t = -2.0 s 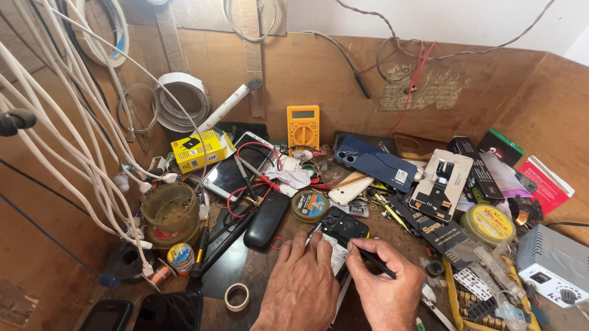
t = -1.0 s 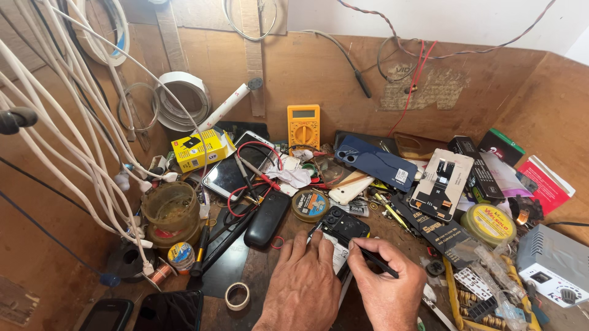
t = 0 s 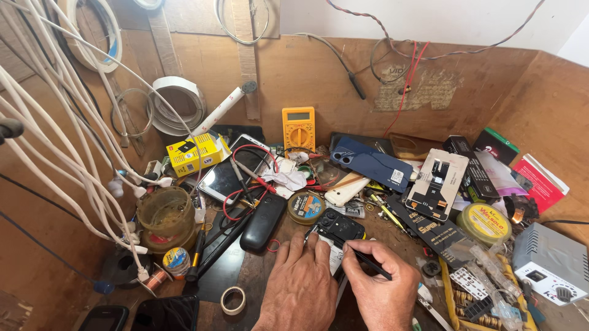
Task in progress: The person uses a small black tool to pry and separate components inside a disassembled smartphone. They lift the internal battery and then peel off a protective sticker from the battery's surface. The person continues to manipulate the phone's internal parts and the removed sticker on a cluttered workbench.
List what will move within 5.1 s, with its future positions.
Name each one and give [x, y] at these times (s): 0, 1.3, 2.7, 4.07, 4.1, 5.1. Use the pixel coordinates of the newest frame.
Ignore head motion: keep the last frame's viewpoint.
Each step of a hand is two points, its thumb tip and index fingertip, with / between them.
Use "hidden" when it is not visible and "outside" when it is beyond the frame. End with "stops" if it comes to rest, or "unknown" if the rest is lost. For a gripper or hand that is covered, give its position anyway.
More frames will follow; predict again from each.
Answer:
left hand: [328, 277]/[317, 248] [325, 276]/[318, 245] [321, 278]/[311, 236] [323, 280]/[315, 241] [323, 280]/[315, 242] [319, 276]/[310, 236]

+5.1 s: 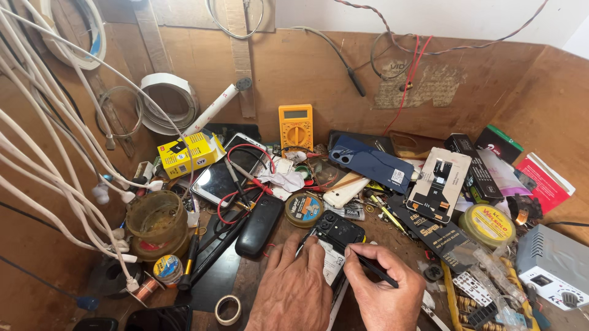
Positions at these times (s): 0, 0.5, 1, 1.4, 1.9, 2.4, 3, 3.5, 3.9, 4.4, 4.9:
black tweezers: [372, 266] [366, 268] [364, 268] [365, 269] [368, 267] [368, 268] [367, 268] [365, 269] [366, 269] [379, 267] [388, 259]
left hand: [318, 283]/[309, 241] [324, 284]/[315, 245] [321, 285]/[313, 248] [328, 287]/[315, 249] [330, 290]/[317, 247] [333, 287]/[319, 245] [338, 276]/[322, 250] [338, 277]/[323, 252] [338, 279]/[322, 247] [313, 266]/[312, 240] [291, 254]/[279, 254]
right hand: [350, 256]/[354, 248] [346, 257]/[352, 247] [346, 258]/[350, 249] [346, 258]/[351, 248] [348, 256]/[353, 247] [348, 256]/[353, 248] [347, 256]/[352, 248] [346, 259]/[352, 248] [347, 258]/[353, 249] [354, 253]/[360, 243] [366, 246]/[373, 238]

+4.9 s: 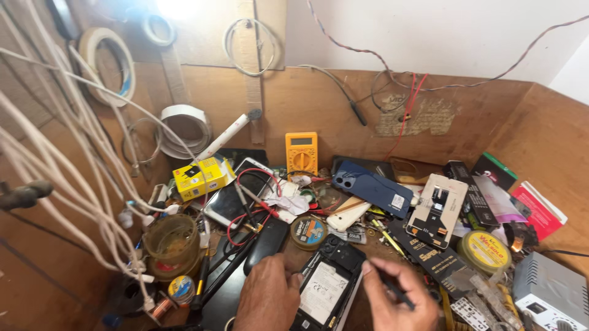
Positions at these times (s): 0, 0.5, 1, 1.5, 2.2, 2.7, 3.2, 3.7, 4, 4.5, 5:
black tweezers: [390, 285] [391, 268] [388, 275] [390, 271] [371, 235] [362, 235] stops
left hand: [298, 278]/[286, 277] [300, 278]/[294, 276] [299, 278]/[297, 274] [299, 275]/[295, 273] [299, 275]/[296, 271] [316, 270]/[302, 264] [322, 259]/[313, 263] [321, 263]/[312, 266] [323, 266]/[309, 261] [320, 267]/[303, 259] [324, 267]/[303, 262]
right hand: [369, 271]/[376, 263] [383, 268]/[387, 255] [377, 270]/[382, 260] [384, 271]/[386, 259] [363, 238]/[369, 264] [355, 241]/[365, 258] [355, 241]/[375, 257] [356, 240]/[371, 256] [356, 240]/[370, 255] [355, 241]/[360, 256] [355, 242]/[364, 259]

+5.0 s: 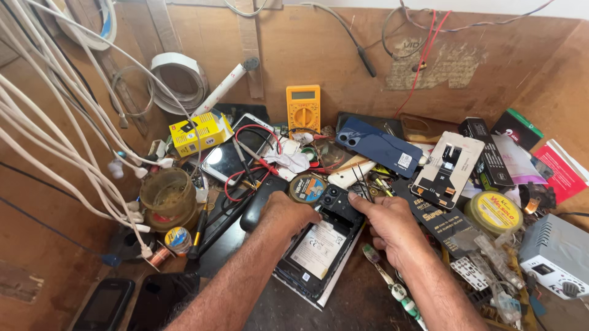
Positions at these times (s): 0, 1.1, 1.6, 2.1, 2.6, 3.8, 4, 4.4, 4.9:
black tweezers: [364, 188] [368, 193] [368, 194] [367, 192] [368, 192] [406, 220] [428, 211] [387, 202] [366, 234]
left hand: [320, 221]/[300, 217] [318, 221]/[304, 218] [317, 221]/[296, 212] [318, 219]/[298, 212] [317, 220]/[292, 211] stops
right hand: [353, 196]/[361, 213] [355, 202]/[372, 217] [354, 200]/[374, 216] [353, 199]/[368, 215] [352, 198]/[369, 216] [393, 219]/[393, 210] [416, 204]/[416, 203] [410, 209]/[386, 198] [348, 231]/[350, 215]

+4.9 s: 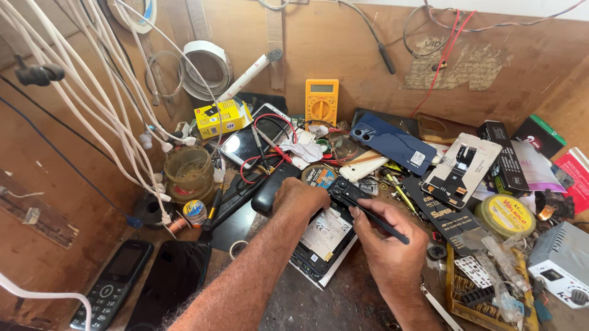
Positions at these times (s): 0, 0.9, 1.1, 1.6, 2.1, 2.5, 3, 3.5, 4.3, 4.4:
right hand: [358, 215]/[361, 200] [353, 220]/[355, 210] [350, 220]/[353, 212] [352, 220]/[353, 211] [349, 221]/[352, 212] [355, 219]/[358, 208] [354, 219]/[356, 209] stops

